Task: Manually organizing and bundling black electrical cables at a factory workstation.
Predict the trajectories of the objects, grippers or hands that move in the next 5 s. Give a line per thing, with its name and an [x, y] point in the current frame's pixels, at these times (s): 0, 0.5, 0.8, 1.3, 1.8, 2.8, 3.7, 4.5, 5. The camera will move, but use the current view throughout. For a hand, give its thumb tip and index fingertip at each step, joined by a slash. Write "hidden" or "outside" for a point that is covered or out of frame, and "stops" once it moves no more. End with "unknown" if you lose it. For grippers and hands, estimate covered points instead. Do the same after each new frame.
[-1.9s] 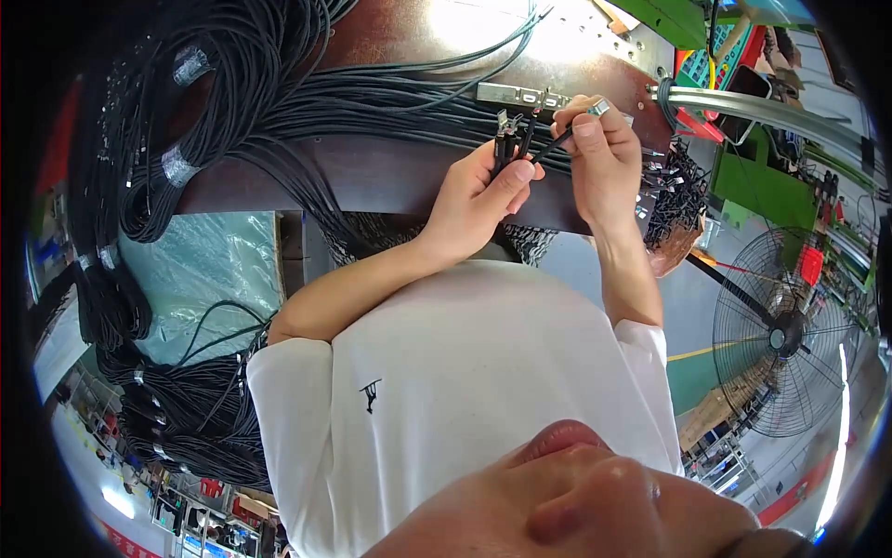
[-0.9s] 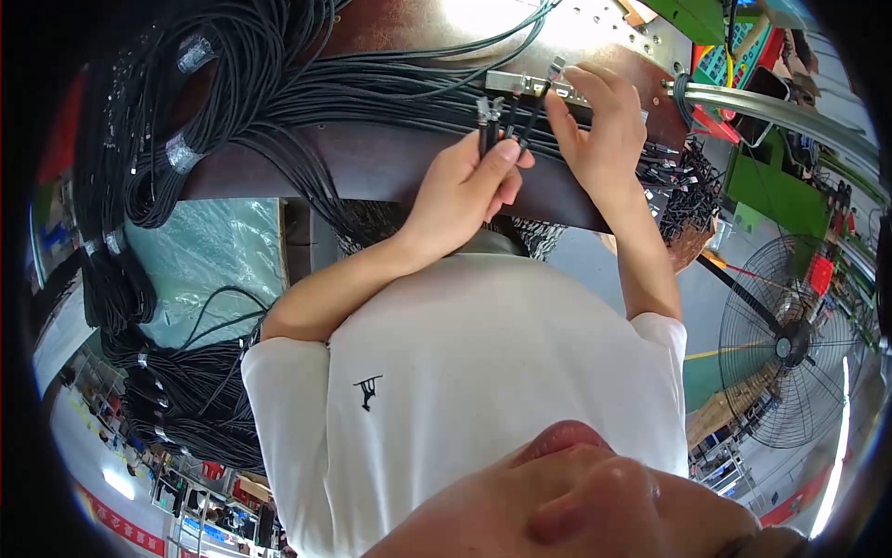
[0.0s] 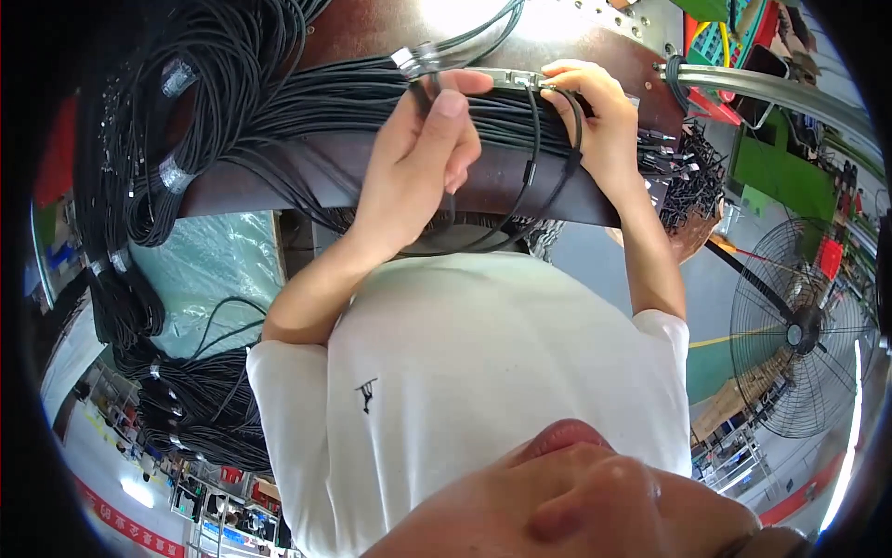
bunch of black cables with connectors: [502, 146] [534, 145] [549, 145] [550, 150] [569, 144] [564, 148] [560, 164] [560, 164] [479, 64]
bunch of black cables with connectors: [485, 33] [485, 33] [485, 33] [485, 33] [485, 33] [485, 33] [514, 10] hidden hidden
left hand: [455, 97]/[491, 103] [522, 111]/[537, 148] [548, 141]/[513, 158] [527, 126]/[505, 125] [591, 120]/[565, 158] [496, 88]/[509, 68] outside unknown
right hand: [555, 93]/[555, 82] [571, 126]/[553, 97] [582, 139]/[585, 122] [632, 89]/[639, 84] [605, 97]/[606, 82] [604, 111]/[606, 103] outside [564, 31]/[566, 1] outside

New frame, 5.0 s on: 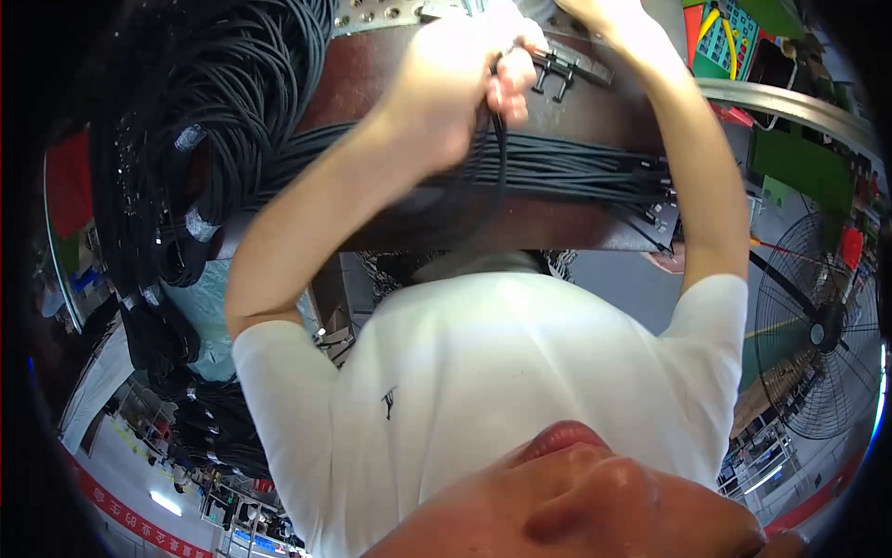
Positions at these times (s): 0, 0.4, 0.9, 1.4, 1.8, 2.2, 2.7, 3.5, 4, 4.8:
slotted metal fixture bar: [546, 50] [546, 50] [546, 50] [546, 50] [546, 50] [546, 50] [546, 50] [546, 50] [546, 50] [509, 19]
bunch of black cables with connectors: [496, 112] [495, 45] [518, 28] stops
black plastic molding runner: [551, 73] [551, 73] [551, 73] [551, 73] [551, 73] [551, 73] [551, 73] [551, 73] [584, 87] hidden
left hand: [493, 57]/[534, 78] outside outside outside outside outside [368, 234]/[363, 224] [397, 242]/[395, 224] [475, 195]/[471, 108] [375, 152]/[366, 142]
right hand: outside outside outside outside outside [621, 6]/outside [608, 249]/[613, 234] [607, 262]/[615, 247] [622, 110]/[645, 91] [563, 34]/[561, 21]

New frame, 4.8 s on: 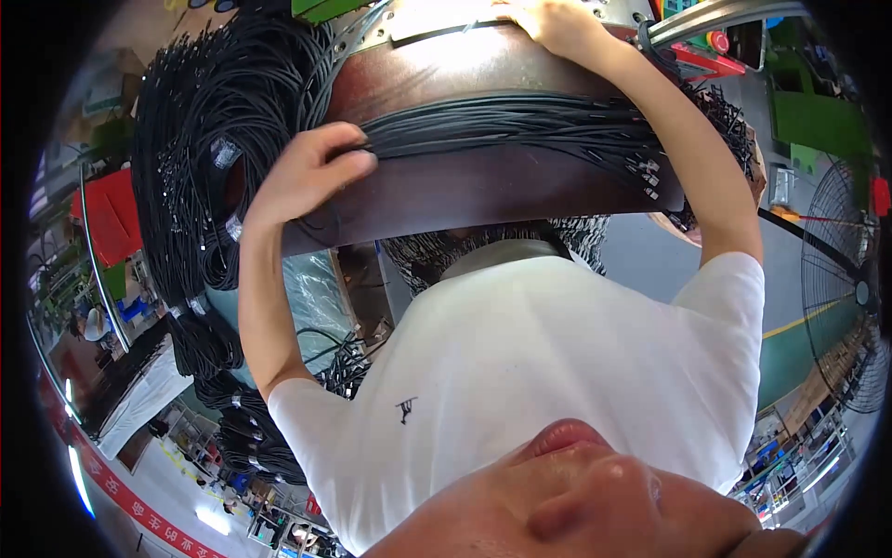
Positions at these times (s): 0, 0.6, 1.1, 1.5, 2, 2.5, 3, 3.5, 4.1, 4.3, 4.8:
slotted metal fixture bar: [460, 24] [545, 58] [515, 95] stops
bunch of black cables with connectors: hidden [661, 114] [478, 124] [476, 156] [450, 164] [461, 156] [466, 162] [458, 167] [487, 152] [489, 152] [527, 163]
left hand: [369, 158]/[363, 153] [654, 133]/[652, 154] [495, 126]/[524, 127] [493, 141]/[519, 164] [436, 139]/[475, 135] [454, 138]/[485, 154] [459, 138]/[492, 154] [474, 133]/[504, 156] [490, 129]/[530, 164] [509, 131]/[538, 173] [535, 135]/[552, 184]
right hand: [514, 23]/[511, 13] [584, 163]/[571, 149] [525, 109]/[517, 86] [524, 145]/[497, 117] [508, 105]/[501, 96] [501, 102]/[504, 95] [505, 101]/[508, 94] [523, 89]/[500, 81] [531, 107]/[533, 98] [542, 108]/[527, 87] [566, 103]/[564, 91]

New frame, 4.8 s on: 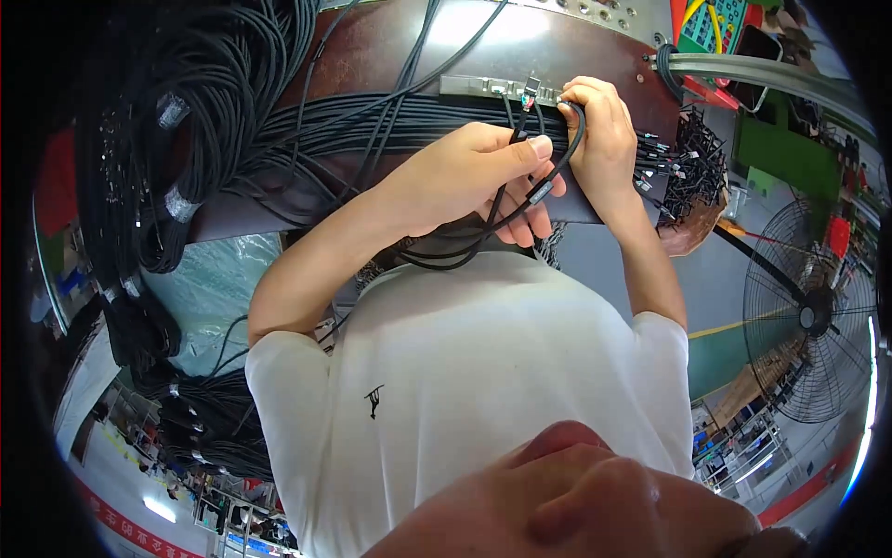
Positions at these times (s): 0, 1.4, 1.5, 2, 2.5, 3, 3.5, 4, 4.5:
slotted metal fixture bar: hidden hidden hidden [500, 21] [520, 33] stops
bunch of black cables with connectors: [411, 75] [491, 37] [486, 60] [110, 156] hidden hidden hidden hidden hidden
bunch of black cables with connectors: [535, 167] [535, 165] [535, 165] [535, 165] [472, 13] outside stops
left hand: [551, 140]/[552, 192] outside outside [120, 131]/[171, 132] outside/[533, 15] outside outside [371, 67]/[368, 48] [345, 215]/[345, 206]
right hand: [569, 106]/[574, 95] outside outside [543, 77]/[548, 42] outside outside outside [676, 91]/[687, 70] [589, 220]/[590, 209]

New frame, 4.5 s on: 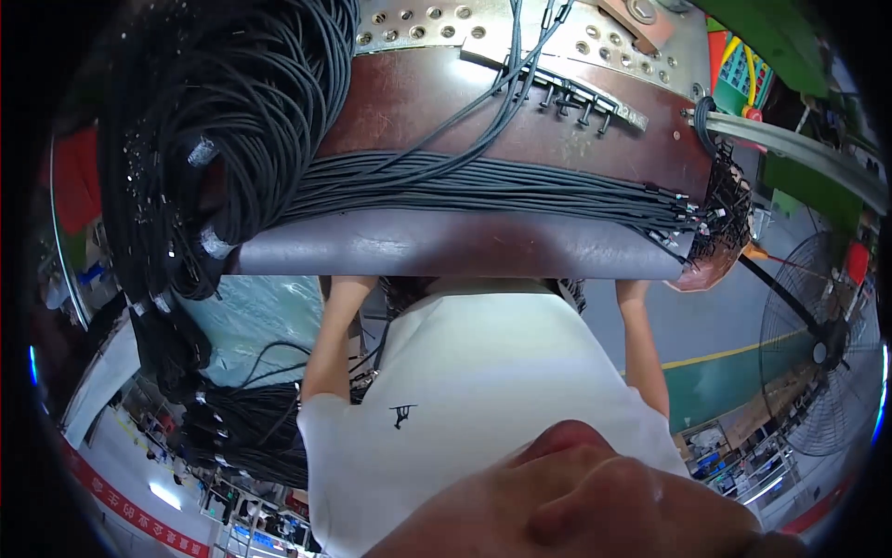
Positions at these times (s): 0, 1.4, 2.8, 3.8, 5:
slotted metal fixture bar: [557, 80] [557, 80] [557, 80] [557, 159] [555, 167]
bunch of black cables with connectors: hidden hidden [662, 236] [499, 225] [529, 250]
black plastic molding runner: [560, 96] [643, 49] hidden hidden hidden
left hand: [378, 248]/[378, 238] [392, 163]/[400, 131] [638, 252]/[637, 260] [501, 217]/[521, 228] [533, 263]/[560, 277]
right hand: [615, 254]/[617, 243] [602, 59]/[620, 60] [641, 159]/[647, 148] [548, 160]/[547, 153] [558, 159]/[568, 160]

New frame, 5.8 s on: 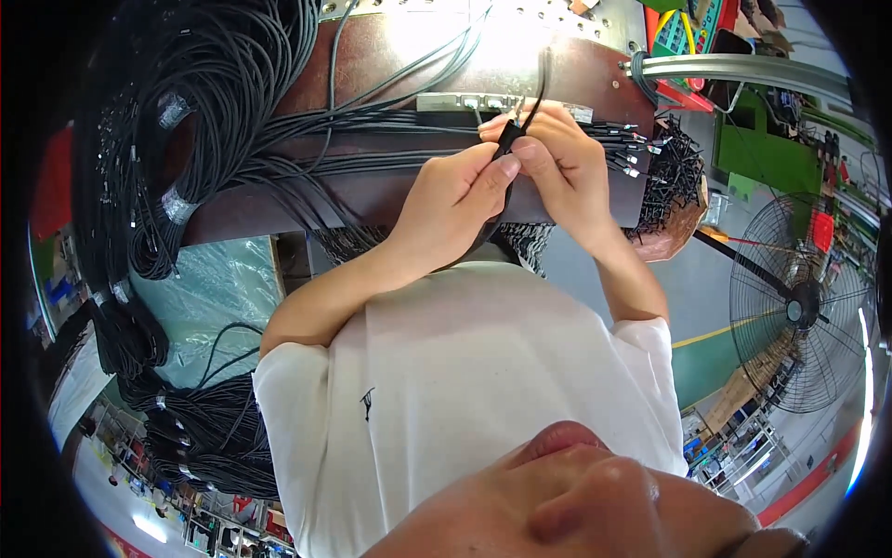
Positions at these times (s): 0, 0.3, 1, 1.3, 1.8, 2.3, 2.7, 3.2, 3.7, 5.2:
bunch of black cables with connectors: [425, 67] [425, 67] [425, 67] [425, 67] [425, 67] [477, 14] [481, 49] hidden hidden hidden
bunch of black cables with connectors: [505, 151] [511, 155] [507, 149] [510, 147] [522, 161] [514, 168] [514, 168] [514, 168] [448, 27] [456, 42]
left hand: [513, 159]/[524, 173] [512, 169]/[527, 177] [470, 109]/[502, 131] [499, 120]/[513, 162] [421, 20]/[424, 24] outside [478, 32]/[488, 59] [306, 100]/[351, 126] outside [319, 241]/[316, 232]
right hand: [526, 137]/[528, 133] [556, 99]/[558, 85] [539, 118]/[541, 110] [544, 114]/[545, 98] [564, 117]/[560, 107] outside outside [512, 122]/[511, 96] outside [572, 231]/[583, 218]

